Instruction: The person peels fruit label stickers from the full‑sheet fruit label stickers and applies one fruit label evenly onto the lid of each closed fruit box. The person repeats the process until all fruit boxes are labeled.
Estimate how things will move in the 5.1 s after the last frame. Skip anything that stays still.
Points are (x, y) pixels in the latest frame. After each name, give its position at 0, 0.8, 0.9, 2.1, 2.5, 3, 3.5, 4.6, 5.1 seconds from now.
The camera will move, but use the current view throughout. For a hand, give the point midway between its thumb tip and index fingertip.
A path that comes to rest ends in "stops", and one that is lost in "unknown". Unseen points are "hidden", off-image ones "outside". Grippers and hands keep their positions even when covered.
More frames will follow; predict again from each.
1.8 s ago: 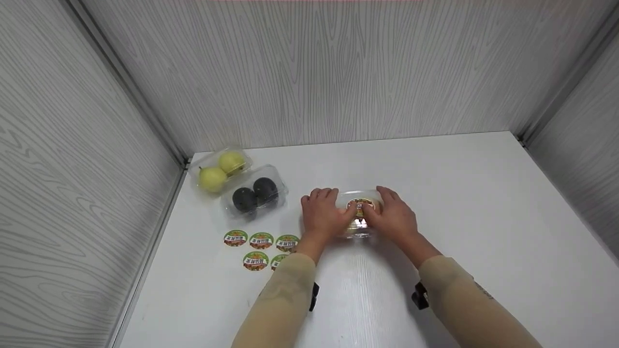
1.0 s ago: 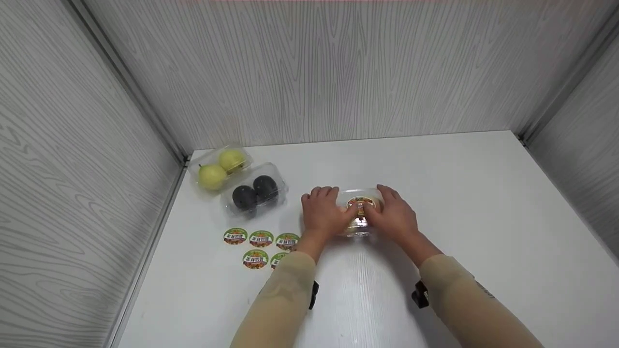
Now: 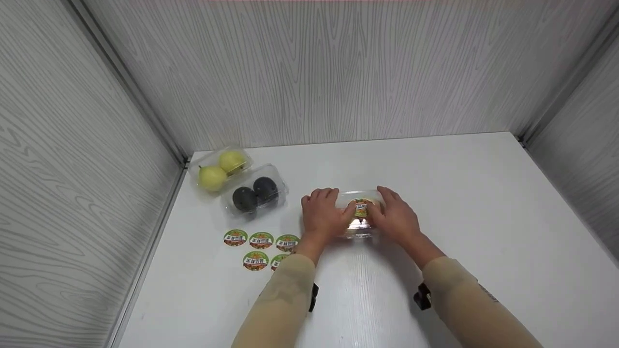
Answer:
clear plastic box of peaches: (357, 213) (357, 213) (358, 213) (359, 213) (358, 212) (359, 214) (358, 215) (369, 207) (387, 194)
left hand: (340, 192) (345, 196) (345, 196) (340, 192) (340, 190) (341, 200) (337, 214) (347, 209) (367, 195)

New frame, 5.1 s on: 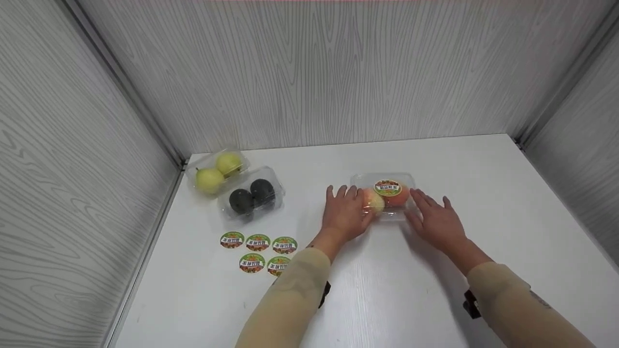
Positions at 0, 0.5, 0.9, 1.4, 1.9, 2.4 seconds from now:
clear plastic box of peaches: (383, 196) (401, 188) (415, 184) (424, 177) stops
left hand: (363, 197) (381, 187) (394, 183) (404, 175) (407, 173) (407, 169)
right hand: (406, 197) (424, 188) (437, 184) (446, 177) (449, 173) (449, 171)

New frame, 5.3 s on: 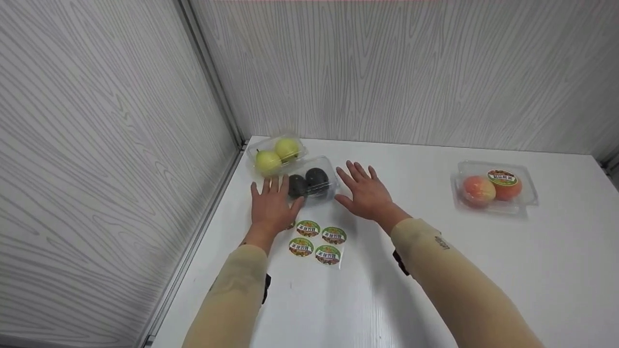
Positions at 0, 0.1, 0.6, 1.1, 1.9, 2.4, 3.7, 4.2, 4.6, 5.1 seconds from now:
clear plastic box of dark avocados: (307, 182) (307, 182) (307, 182) (316, 182) (353, 183) (369, 185) (393, 197) (399, 203) (402, 207) (408, 211)
left hand: (290, 182) (290, 183) (289, 187) (299, 185) (335, 184) (350, 185) (370, 194) (376, 201) (378, 204) (383, 209)
right hand: (333, 178) (331, 179) (328, 182) (339, 183) (377, 186) (394, 189) (418, 203) (425, 212) (429, 217) (435, 223)

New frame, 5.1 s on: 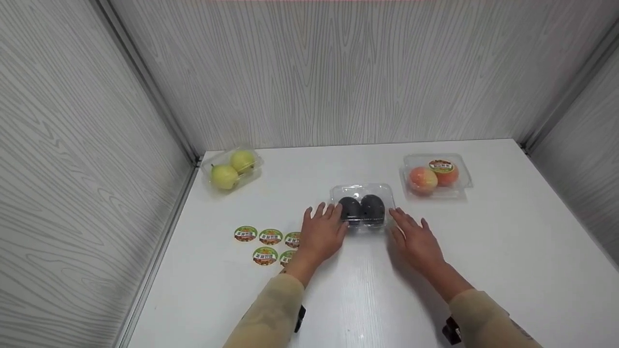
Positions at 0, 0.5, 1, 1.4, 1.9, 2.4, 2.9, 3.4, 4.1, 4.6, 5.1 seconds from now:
left hand: (339, 208) (342, 211) (345, 212) (344, 210) (312, 198) (265, 198) (238, 210) (232, 222) (239, 228) stops
right hand: (387, 215) (391, 218) (393, 219) (393, 218) (380, 211) (333, 216) (299, 237) (293, 251) (298, 256) stops

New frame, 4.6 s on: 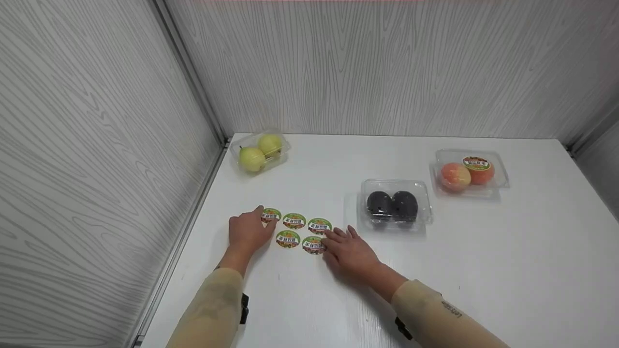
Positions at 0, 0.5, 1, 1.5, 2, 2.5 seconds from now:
sheet of fruit label stickers: (292, 230) (292, 228) (293, 226) (293, 225) (293, 225) (297, 218)
left hand: (265, 209) (267, 208) (268, 200) (266, 193) (267, 184) (273, 176)
right hand: (321, 242) (320, 241) (320, 241) (320, 241) (320, 242) (317, 222)

